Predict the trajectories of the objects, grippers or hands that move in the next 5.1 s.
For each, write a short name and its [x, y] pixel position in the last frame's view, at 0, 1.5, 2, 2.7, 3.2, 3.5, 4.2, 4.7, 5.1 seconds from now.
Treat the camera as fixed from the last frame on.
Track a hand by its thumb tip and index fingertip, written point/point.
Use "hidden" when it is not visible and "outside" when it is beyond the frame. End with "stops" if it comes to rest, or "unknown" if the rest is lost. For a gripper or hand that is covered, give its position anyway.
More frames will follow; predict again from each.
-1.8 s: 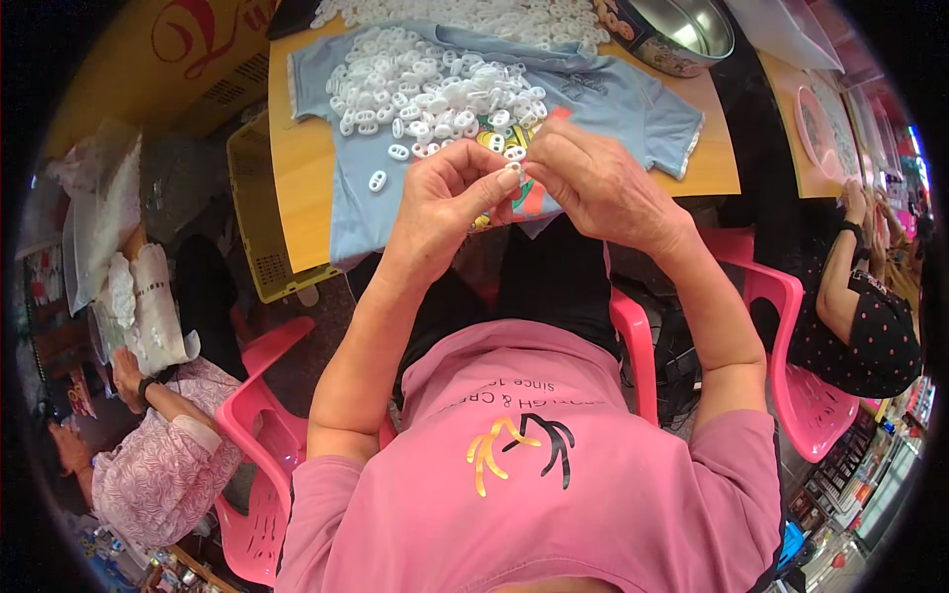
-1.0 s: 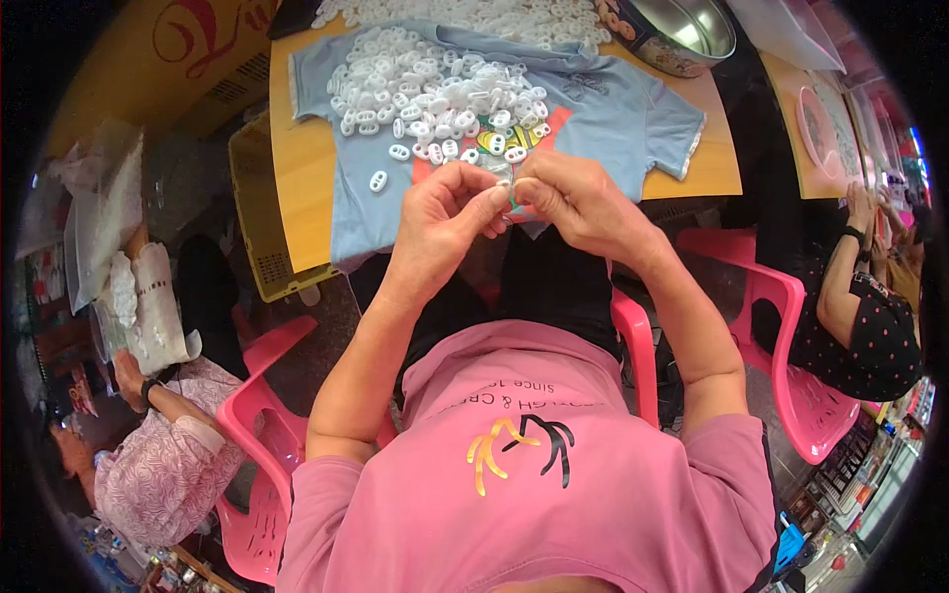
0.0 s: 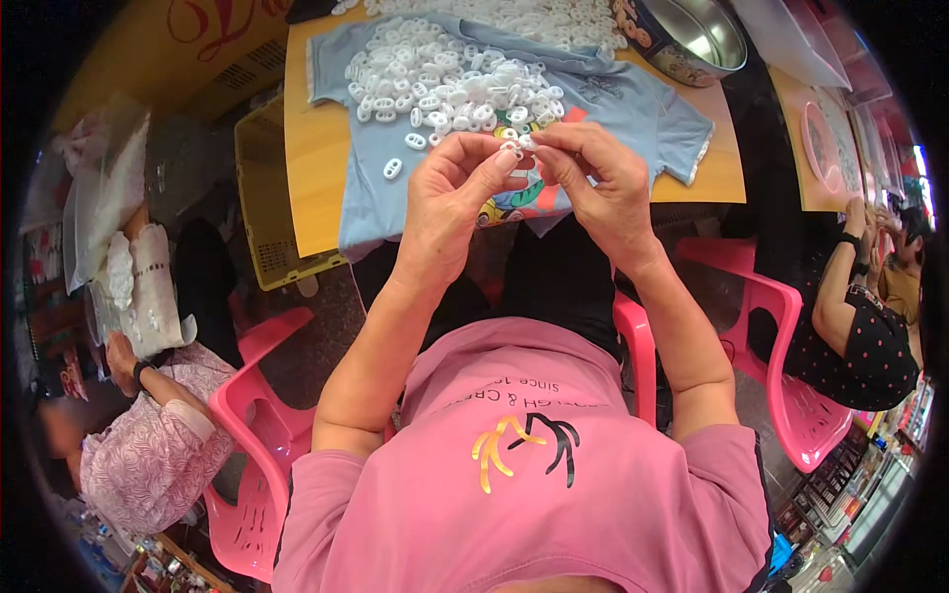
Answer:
white oval plastic piece: [510, 148] [525, 161] [529, 157] [534, 154] [524, 148] [529, 159] [495, 191] [248, 154] hidden
white oval plastic piece: [526, 142] [561, 146] [554, 146] [542, 147] [528, 144] [534, 152] [499, 189] [248, 152] hidden
left hand: [511, 150]/[512, 147] [525, 164]/[525, 160] [530, 159]/[524, 161] [531, 163]/[529, 162] [524, 157]/[525, 154] [529, 169]/[540, 138] [501, 209]/[535, 177] [262, 146]/[259, 130] [268, 159]/[245, 140]
right hand: [543, 157]/[543, 136] [572, 144]/[556, 128] [568, 147]/[556, 129] [556, 152]/[546, 136] [543, 150]/[536, 135] [549, 150]/[542, 105] [511, 190]/[528, 103] [590, 126]/[586, 119] [566, 133]/[570, 124]

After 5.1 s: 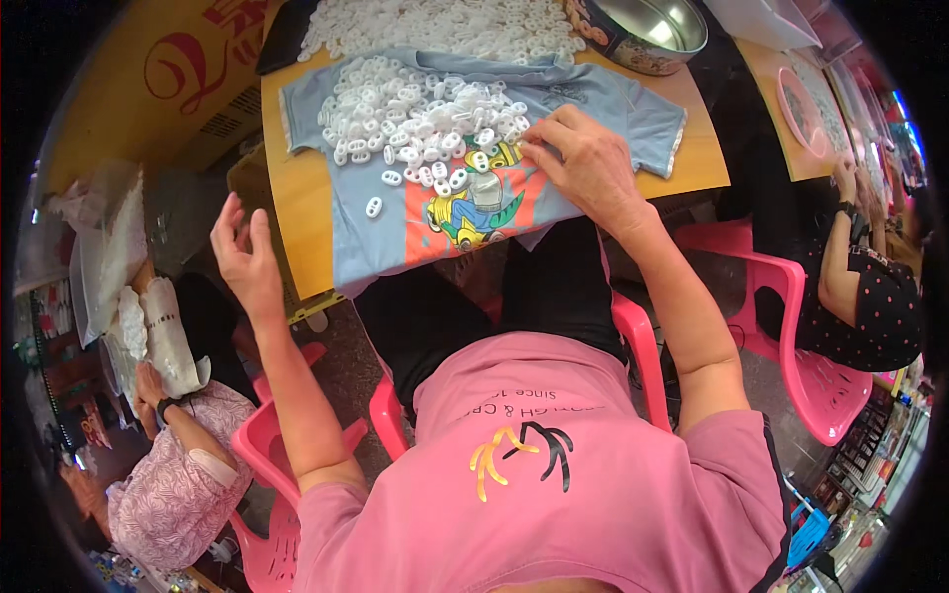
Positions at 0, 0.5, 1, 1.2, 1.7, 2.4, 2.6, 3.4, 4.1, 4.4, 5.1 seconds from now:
white oval plastic piece: [523, 145] [529, 161] [522, 197] [506, 184] stops
left hand: [257, 211]/[233, 195] [499, 180]/[501, 154] [512, 211]/[515, 196] [499, 196]/[498, 188] [503, 195]/[502, 188] [504, 198]/[500, 190] [505, 197]/[501, 190] [498, 185]/[497, 181] stops
right hand: [533, 147]/[537, 137] [539, 149]/[529, 158] [552, 165]/[554, 174] [579, 121]/[582, 111] [564, 103]/[562, 94] [559, 107]/[563, 102] [550, 108]/[555, 103] [589, 120]/[583, 99] [583, 124]/[584, 125] [583, 124]/[579, 121] [553, 120]/[556, 112]

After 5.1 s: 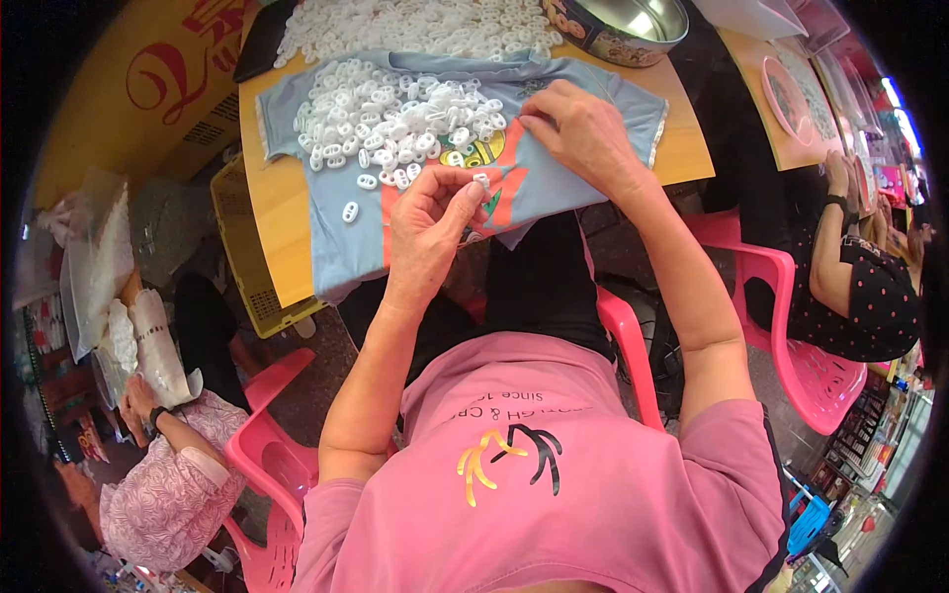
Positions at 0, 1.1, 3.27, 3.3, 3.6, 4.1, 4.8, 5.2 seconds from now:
white oval plastic piece: [480, 179] [475, 180] hidden hidden hidden hidden [507, 169] [508, 170]
small metal spring: hidden [557, 115] [562, 126] [561, 126] [561, 129] [566, 120] [593, 125] [577, 145]
left hand: [478, 185]/[478, 182] [472, 188]/[472, 183] [553, 123]/[549, 123] [554, 123]/[548, 122] [557, 129]/[551, 127] [555, 120]/[548, 122] [493, 162]/[487, 156] [507, 180]/[500, 170]
right hand: [532, 116]/[536, 108] [572, 113]/[546, 103] [579, 124]/[571, 77] [581, 124]/[567, 81] [575, 126]/[557, 126] [583, 119]/[573, 124] [606, 127]/[591, 115] [588, 149]/[574, 138]

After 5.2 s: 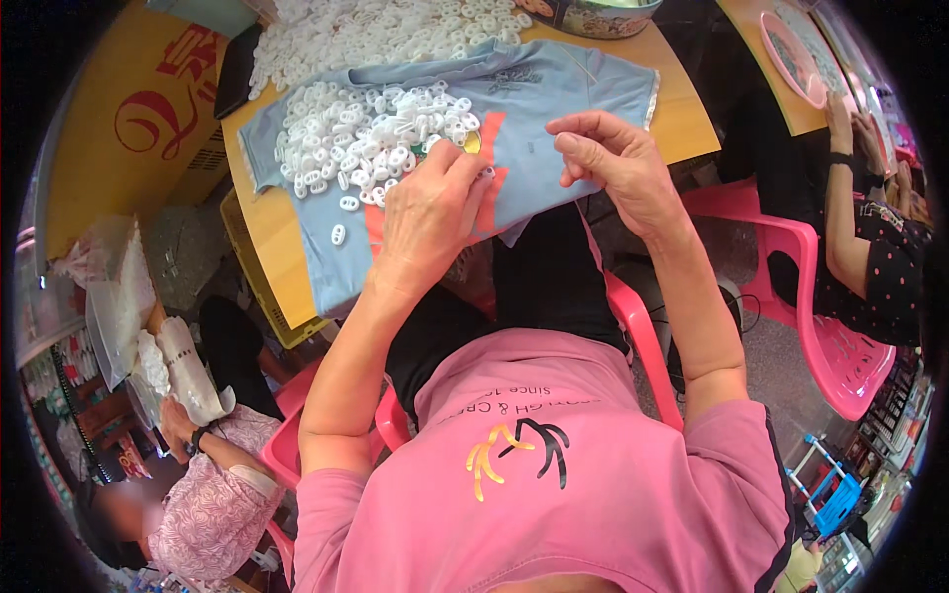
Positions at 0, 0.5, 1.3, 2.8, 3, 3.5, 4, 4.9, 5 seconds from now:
white oval plastic piece: [488, 172] [479, 168] [459, 158] [447, 157] [452, 163] [442, 179] [433, 231] [383, 223] [390, 220]
small metal spring: [555, 136] [542, 144] [476, 147] [467, 152] hidden hidden hidden hidden hidden
left hand: [489, 183]/[481, 172] [481, 176]/[474, 167] [452, 168]/[462, 165] [438, 165]/[446, 165] [446, 171]/[454, 172] [437, 186]/[445, 185] [432, 241]/[436, 237] [380, 231]/[386, 227] [386, 227]/[393, 223]
right hand: [566, 140]/[552, 129] [555, 144]/[540, 135] [487, 144]/[480, 159] [482, 138]/[481, 139] [476, 156]/[478, 146] [464, 178]/[467, 177] [449, 233]/[456, 235] [456, 177]/[446, 163] [452, 174]/[447, 160]

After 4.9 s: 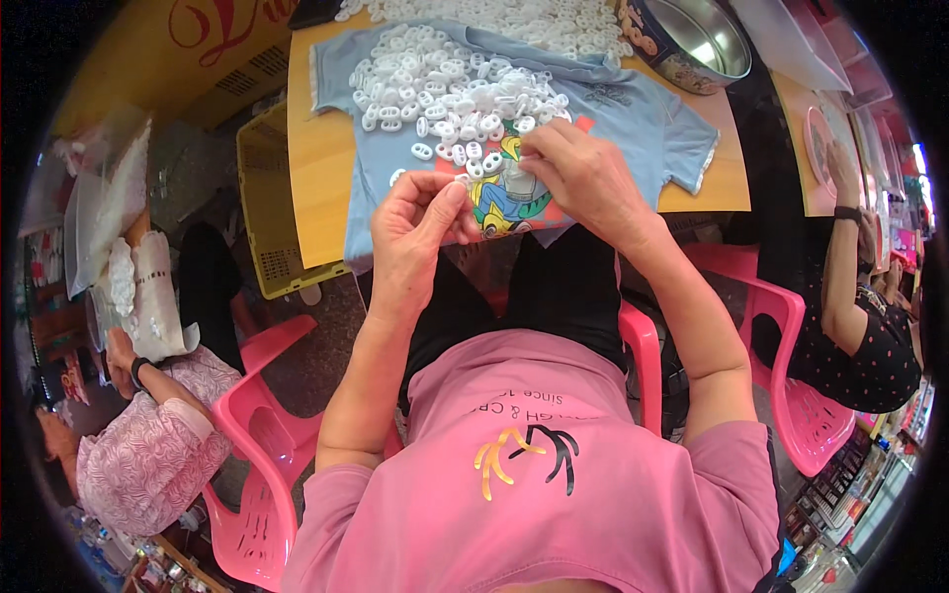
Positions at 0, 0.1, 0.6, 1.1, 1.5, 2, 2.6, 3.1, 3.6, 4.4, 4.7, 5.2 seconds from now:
white oval plastic piece: [461, 179] [469, 178] [512, 167] [514, 159] [515, 160] [511, 162] [512, 162] [512, 163] [498, 191] [271, 176] hidden hidden
white oval plastic piece: [525, 152] [526, 153] [540, 153] [547, 151] [543, 150] [537, 152] [531, 154] [518, 157] [503, 183] [272, 174] hidden hidden
left hand: [455, 186]/[458, 185] [464, 184]/[466, 184] [508, 175]/[510, 168] [511, 167]/[507, 164] [513, 168]/[506, 167] [511, 168]/[506, 167] [514, 171]/[506, 170] [510, 170]/[508, 174] [493, 184]/[528, 160] [284, 172]/[280, 151] [251, 193]/[221, 187] [462, 177]/[460, 141]
right hand: [532, 162]/[527, 146] [536, 157]/[534, 143] [558, 151]/[546, 141] [559, 160]/[541, 136] [552, 162]/[544, 138] [548, 162]/[541, 135] [542, 164]/[530, 139] [533, 167]/[519, 143] [523, 177]/[513, 119] [569, 148]/[558, 136] [575, 134]/[574, 120] [563, 132]/[571, 124]

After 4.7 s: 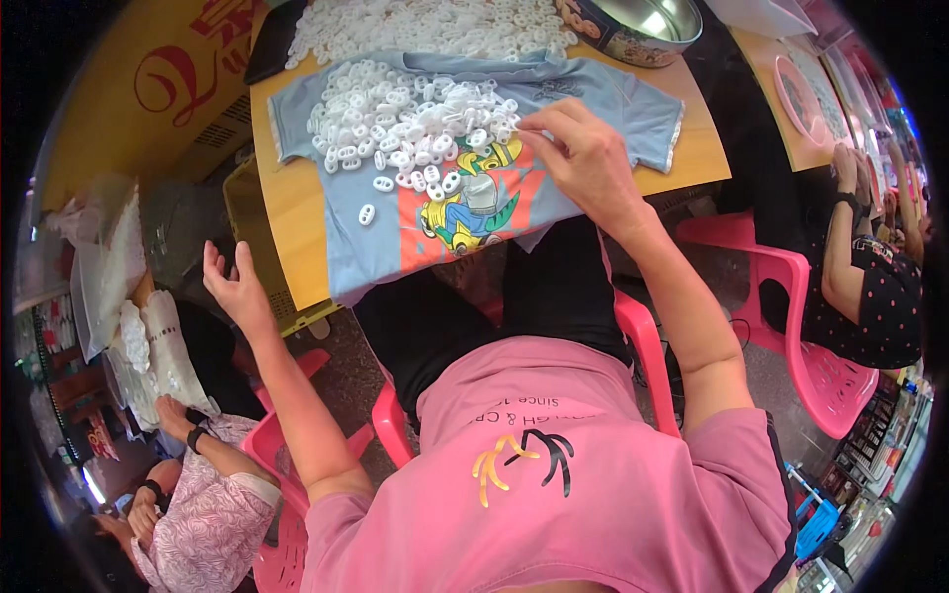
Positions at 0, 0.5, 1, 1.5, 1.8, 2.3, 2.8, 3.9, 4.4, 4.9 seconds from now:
white oval plastic piece: hidden hidden [500, 147] [512, 174] stops
small metal spring: hidden hidden hidden hidden hidden [570, 155] [563, 159] [526, 164] hidden hidden
left hand: [241, 244]/[213, 242] [424, 203]/[414, 170] [481, 181]/[480, 155] [507, 175]/[511, 170] [511, 179]/[511, 175] [505, 177]/[504, 175] [506, 176]/[504, 173] stops
right hand: [533, 138]/[530, 124] [519, 137]/[525, 128] [513, 151]/[513, 139] [526, 177]/[515, 167] [533, 174]/[526, 160] [594, 149]/[601, 141] [574, 158]/[576, 153] [539, 157]/[525, 158] [535, 158]/[522, 158] [529, 166]/[523, 167]

